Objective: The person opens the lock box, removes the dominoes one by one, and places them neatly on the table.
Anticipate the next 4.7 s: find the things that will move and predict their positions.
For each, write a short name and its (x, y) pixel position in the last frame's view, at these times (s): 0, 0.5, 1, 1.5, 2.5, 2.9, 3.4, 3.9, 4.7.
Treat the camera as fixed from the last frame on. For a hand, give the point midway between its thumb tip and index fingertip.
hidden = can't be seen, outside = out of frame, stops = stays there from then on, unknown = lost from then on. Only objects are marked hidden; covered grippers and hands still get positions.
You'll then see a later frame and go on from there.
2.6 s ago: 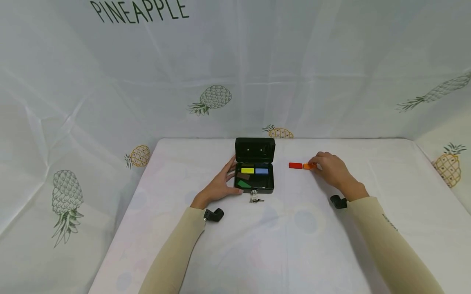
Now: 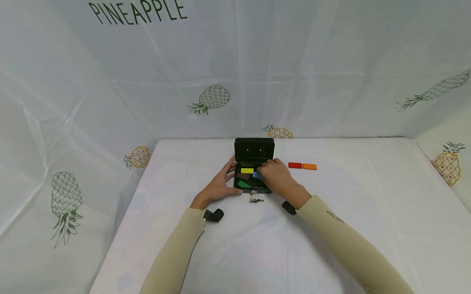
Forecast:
light blue domino: (258, 175) (261, 172) (283, 168) (295, 171) stops
right hand: (262, 178) (266, 174) (290, 172) (303, 174) (298, 174) (279, 178) (259, 183) (249, 184) (244, 184)

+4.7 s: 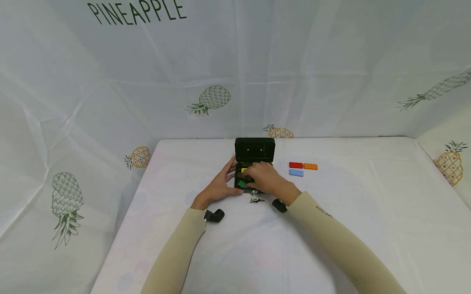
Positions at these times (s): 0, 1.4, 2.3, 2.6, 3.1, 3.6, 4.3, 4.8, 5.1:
green domino: (244, 184) (248, 181) (272, 172) (290, 171) (311, 173) stops
right hand: (245, 184) (251, 184) (277, 176) (296, 175) (318, 176) (321, 178) (316, 176) (292, 173) (276, 174)

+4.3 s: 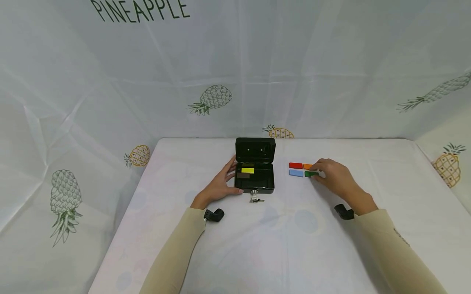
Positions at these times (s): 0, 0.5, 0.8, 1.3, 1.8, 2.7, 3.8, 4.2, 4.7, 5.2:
yellow domino: (248, 171) (248, 171) (248, 171) (248, 171) (247, 171) (247, 171) (268, 169) (286, 170) (296, 178) (295, 180)
right hand: (316, 177) (293, 173) (277, 175) (256, 175) (252, 175) (252, 174) (272, 173) (293, 175) (303, 181) (302, 183)

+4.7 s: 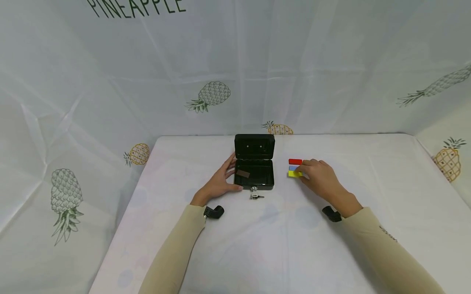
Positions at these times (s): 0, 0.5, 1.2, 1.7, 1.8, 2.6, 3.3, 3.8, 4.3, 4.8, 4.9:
brown domino: (244, 173) (244, 173) (244, 173) (244, 173) (243, 173) (254, 170) (263, 168) (291, 172) (311, 177) (315, 179) (315, 179)
right hand: (303, 177) (301, 179) (270, 176) (247, 176) (246, 175) (245, 175) (266, 172) (296, 177) (316, 181) (322, 183) (322, 184)

